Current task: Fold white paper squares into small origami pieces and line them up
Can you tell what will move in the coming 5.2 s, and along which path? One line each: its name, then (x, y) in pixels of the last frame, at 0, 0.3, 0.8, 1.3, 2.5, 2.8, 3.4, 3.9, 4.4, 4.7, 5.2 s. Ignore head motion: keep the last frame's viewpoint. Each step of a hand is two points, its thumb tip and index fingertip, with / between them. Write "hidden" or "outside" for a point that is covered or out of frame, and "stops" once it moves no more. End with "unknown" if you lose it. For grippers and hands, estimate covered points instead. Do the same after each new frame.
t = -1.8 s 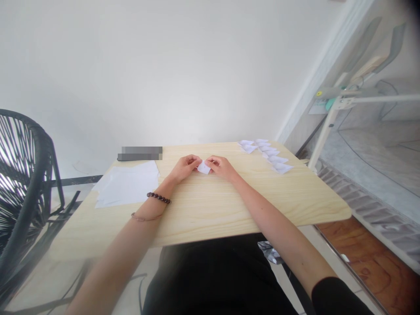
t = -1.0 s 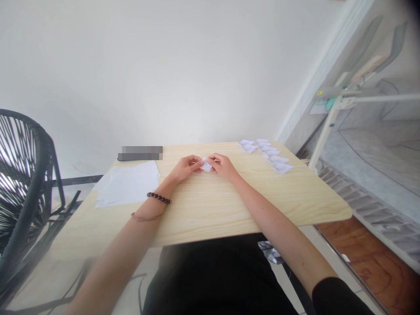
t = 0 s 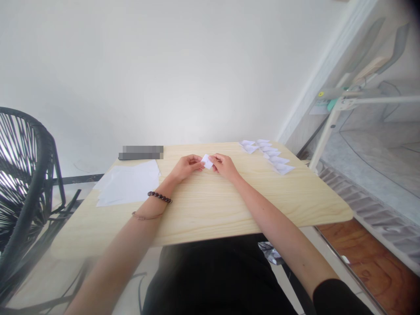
left hand: (205, 164)/(204, 162) (205, 164)/(203, 163) (204, 165)/(204, 162) (202, 161)/(203, 161) (203, 163)/(203, 161) (203, 160)/(203, 161) (205, 162)/(206, 164) (205, 161)/(206, 161) (200, 155)/(202, 155) (195, 151)/(196, 151) (197, 159)/(203, 158)
right hand: (211, 158)/(210, 165) (211, 158)/(211, 165) (209, 159)/(209, 166) (208, 161)/(209, 166) (208, 162)/(209, 167) (208, 161)/(208, 167) (208, 163)/(207, 166) (208, 160)/(207, 164) (212, 157)/(209, 160) (214, 153)/(211, 154) (214, 154)/(210, 155)

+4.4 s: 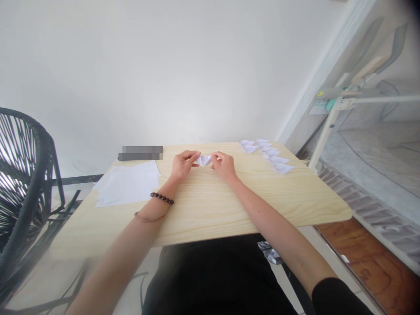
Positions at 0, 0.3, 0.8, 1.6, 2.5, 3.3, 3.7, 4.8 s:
left hand: (200, 155)/(202, 155) (194, 151)/(196, 151) (197, 159)/(203, 158) (202, 163)/(201, 161) (203, 165)/(201, 163) (205, 166)/(205, 159) (203, 161)/(205, 159) (203, 160)/(204, 160)

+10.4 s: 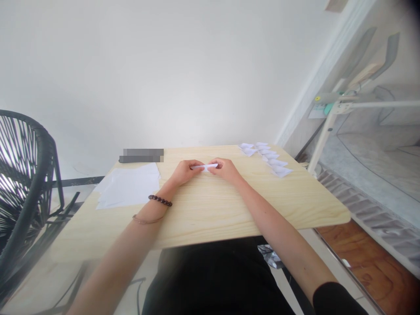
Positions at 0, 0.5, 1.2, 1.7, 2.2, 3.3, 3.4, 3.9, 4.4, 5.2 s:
right hand: (210, 169)/(209, 166) (209, 168)/(207, 167) (209, 171)/(209, 167) (210, 168)/(211, 167) (213, 165)/(211, 164) (210, 166)/(211, 164) (211, 164)/(211, 165) (208, 165)/(210, 170) (212, 161)/(209, 167) (211, 162)/(209, 166)

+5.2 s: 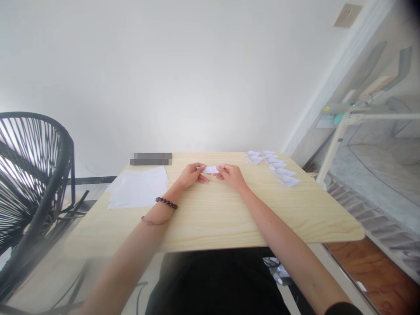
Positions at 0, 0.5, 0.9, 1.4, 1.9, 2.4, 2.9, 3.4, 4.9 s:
left hand: (207, 167)/(208, 169) (207, 166)/(210, 167) (207, 166)/(210, 169) (206, 164)/(208, 171) (208, 173)/(209, 168) (207, 174)/(209, 171) (205, 174)/(209, 173) (210, 174)/(210, 176) (212, 181)/(211, 178)
right hand: (218, 168)/(216, 172) (219, 167)/(215, 170) (221, 165)/(217, 172) (221, 164)/(217, 171) (220, 167)/(217, 168) (220, 173)/(215, 174) (218, 177)/(215, 175) (217, 176)/(217, 179) (215, 179)/(214, 178)

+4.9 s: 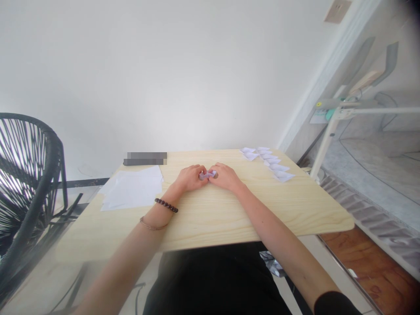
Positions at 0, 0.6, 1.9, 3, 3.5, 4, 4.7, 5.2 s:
white origami paper boat: (208, 176) (208, 175) (208, 169) (210, 169) (242, 162) (255, 161) (254, 162) (251, 160)
left hand: (208, 179)/(206, 176) (207, 178)/(208, 173) (201, 171)/(201, 167) (203, 170)/(201, 170) (204, 175)/(206, 173) (204, 175)/(206, 173) stops
right hand: (210, 177)/(209, 176) (210, 177)/(210, 175) (218, 168)/(217, 168) (222, 166)/(220, 167) (253, 159)/(251, 158) (266, 162)/(266, 161) (264, 161)/(265, 159) (248, 159)/(247, 156)

